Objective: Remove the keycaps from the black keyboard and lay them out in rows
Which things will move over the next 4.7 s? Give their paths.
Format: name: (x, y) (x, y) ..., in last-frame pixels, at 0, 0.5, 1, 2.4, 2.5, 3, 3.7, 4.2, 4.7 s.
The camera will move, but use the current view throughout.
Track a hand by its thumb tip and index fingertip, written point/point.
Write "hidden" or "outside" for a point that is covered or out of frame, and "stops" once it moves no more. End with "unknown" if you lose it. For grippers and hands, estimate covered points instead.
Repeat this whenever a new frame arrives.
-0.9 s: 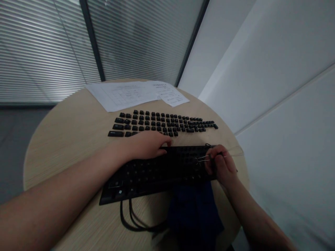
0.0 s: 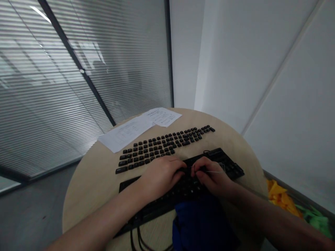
wire keycap puller: (203, 169) (208, 162) (209, 158) (207, 160) (205, 164) (205, 167) (207, 166) (212, 167) (218, 172)
small black keycap: (186, 171) (184, 164) (180, 147) (179, 151) stops
left hand: (181, 174)/(186, 171) (182, 166)/(186, 162) (177, 148)/(182, 146) (165, 167)/(168, 168) (165, 170)/(168, 169) (163, 174)/(169, 170) stops
right hand: (195, 173)/(194, 175) (199, 163)/(201, 166) (200, 160)/(202, 164) (205, 156)/(206, 164) (202, 160)/(204, 167) (200, 167)/(205, 171) (200, 167)/(206, 171) (203, 169)/(207, 175) (211, 170)/(213, 177)

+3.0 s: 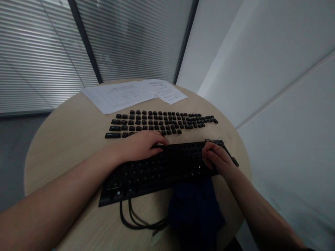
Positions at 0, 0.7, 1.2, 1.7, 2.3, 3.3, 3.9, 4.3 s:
wire keycap puller: (209, 153) (212, 153) (215, 155) (219, 161) (223, 160) (206, 147) (210, 142) hidden
long black shift keycap: hidden hidden hidden hidden hidden (185, 150) (176, 138) (182, 145)
left hand: (161, 150)/(167, 148) (160, 150)/(168, 149) (159, 149)/(168, 148) (159, 149)/(168, 148) (160, 149)/(169, 147) (177, 154)/(182, 153) (169, 139)/(174, 134) (171, 146)/(180, 135)
right hand: (205, 152)/(205, 157) (205, 153)/(206, 157) (205, 155)/(206, 161) (213, 157)/(212, 165) (221, 150)/(222, 159) (198, 147)/(196, 151) (218, 136)/(204, 144) (185, 151)/(181, 143)

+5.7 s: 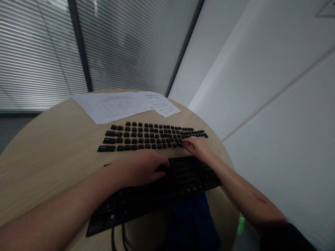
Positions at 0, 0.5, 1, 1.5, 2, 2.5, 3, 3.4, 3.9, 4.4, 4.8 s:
wire keycap puller: hidden hidden hidden hidden hidden hidden hidden hidden hidden (227, 159) (231, 167)
right hand: (185, 146)/(181, 142) (184, 146)/(181, 144) (187, 146)/(185, 145) (184, 146)/(182, 146) (190, 149)/(189, 150) (204, 183)/(203, 187) (201, 172)/(199, 174) (209, 175)/(202, 177) (221, 169)/(210, 168) (229, 157)/(221, 155) (232, 160)/(226, 163)

